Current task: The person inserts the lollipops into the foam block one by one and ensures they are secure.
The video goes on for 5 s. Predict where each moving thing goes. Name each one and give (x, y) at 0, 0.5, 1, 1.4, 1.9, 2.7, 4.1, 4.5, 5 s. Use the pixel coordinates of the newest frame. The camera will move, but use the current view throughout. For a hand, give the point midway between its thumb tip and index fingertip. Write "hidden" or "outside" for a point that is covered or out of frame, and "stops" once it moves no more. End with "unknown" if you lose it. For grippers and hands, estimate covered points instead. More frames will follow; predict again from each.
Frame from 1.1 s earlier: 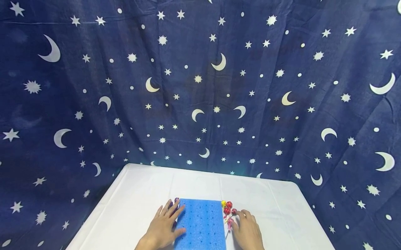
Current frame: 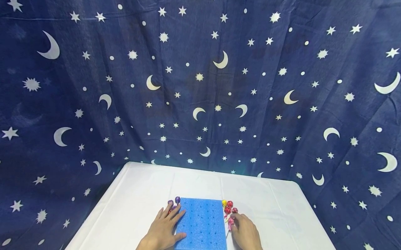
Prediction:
pinkish-red lollipop: (231, 222) (230, 222) (231, 221) (231, 218) (228, 206) (220, 198) stops
right hand: (233, 224) (230, 222) (231, 222) (232, 217) (228, 208) (220, 200) (216, 199) stops

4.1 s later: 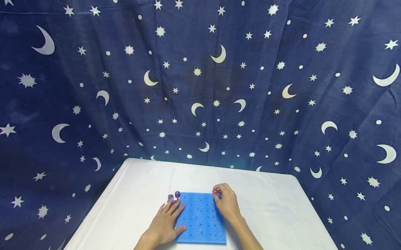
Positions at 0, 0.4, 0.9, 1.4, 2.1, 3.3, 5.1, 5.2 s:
red lollipop: (226, 203) (226, 203) (226, 203) (226, 203) (226, 203) (227, 203) (223, 194) (223, 194)
right hand: (215, 193) (215, 194) (215, 194) (218, 192) (228, 205) (227, 206) (223, 195) (223, 195)

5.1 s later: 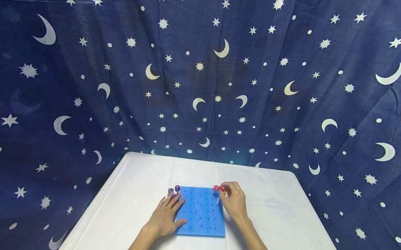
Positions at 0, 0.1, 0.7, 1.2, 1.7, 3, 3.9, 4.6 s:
red lollipop: (222, 188) (222, 188) (219, 188) (216, 189) (215, 190) (215, 194) stops
right hand: (223, 190) (222, 189) (219, 190) (217, 191) (216, 192) (215, 194) (233, 194) (234, 198)

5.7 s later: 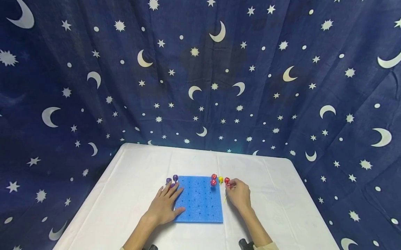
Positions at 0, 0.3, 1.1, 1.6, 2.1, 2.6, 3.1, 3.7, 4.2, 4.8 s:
dark red lollipop: (231, 185) (229, 182) (219, 176) (215, 176) (212, 175) (209, 174) (208, 174) stops
right hand: (229, 187) (229, 183) (219, 178) (214, 177) (212, 176) (210, 175) (208, 175) stops

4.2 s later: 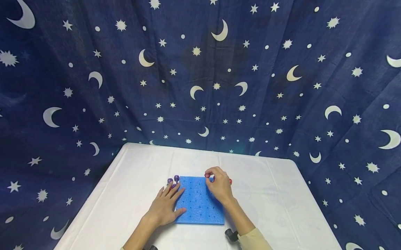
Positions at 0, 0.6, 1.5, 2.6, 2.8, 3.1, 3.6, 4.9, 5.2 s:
bright red lollipop: hidden hidden hidden (229, 181) (229, 181) (229, 181) (230, 180) (226, 174) (224, 174)
right hand: (208, 177) (208, 177) (225, 174) (230, 182) (229, 182) (230, 182) (230, 181) (226, 174) (225, 175)

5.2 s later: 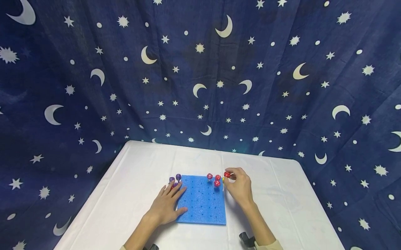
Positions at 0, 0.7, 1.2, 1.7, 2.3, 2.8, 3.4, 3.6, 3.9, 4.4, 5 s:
bright red lollipop: (227, 174) (223, 175) (219, 176) (214, 178) (212, 180) (212, 180) (210, 181) stops
right hand: (227, 175) (223, 177) (219, 177) (215, 180) (213, 181) (212, 181) (211, 182) (210, 183) (209, 184) (209, 185) (214, 180)

